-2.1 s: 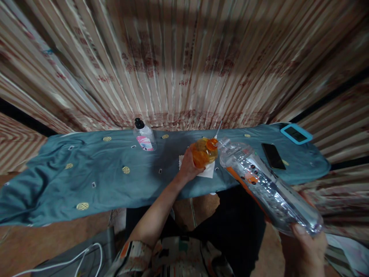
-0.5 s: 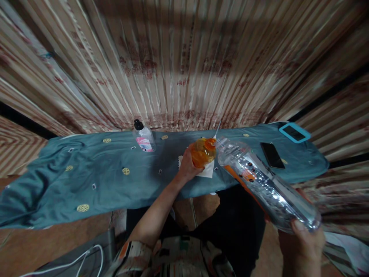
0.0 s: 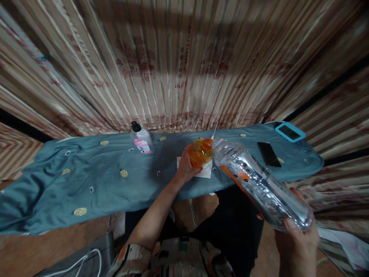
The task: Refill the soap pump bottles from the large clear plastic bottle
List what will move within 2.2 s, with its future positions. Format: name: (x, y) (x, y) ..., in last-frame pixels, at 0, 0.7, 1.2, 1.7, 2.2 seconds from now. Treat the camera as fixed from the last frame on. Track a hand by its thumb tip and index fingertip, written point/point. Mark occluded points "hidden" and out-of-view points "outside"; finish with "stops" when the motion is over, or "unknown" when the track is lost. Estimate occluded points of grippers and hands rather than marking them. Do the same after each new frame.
right hand: (278, 211)/(292, 189) (275, 210)/(280, 190) (275, 205)/(279, 187) (276, 205)/(284, 188) (274, 214)/(291, 191)

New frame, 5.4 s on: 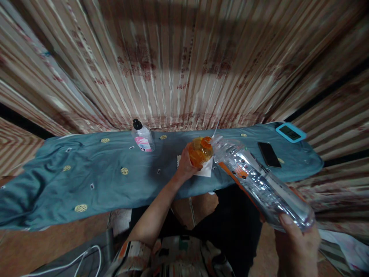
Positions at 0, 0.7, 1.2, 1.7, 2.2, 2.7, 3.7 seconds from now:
right hand: (274, 210)/(289, 190) (275, 209)/(289, 189) (275, 208)/(288, 189) (273, 209)/(286, 189) (274, 206)/(286, 187) (272, 206)/(283, 187) (269, 201)/(278, 182)

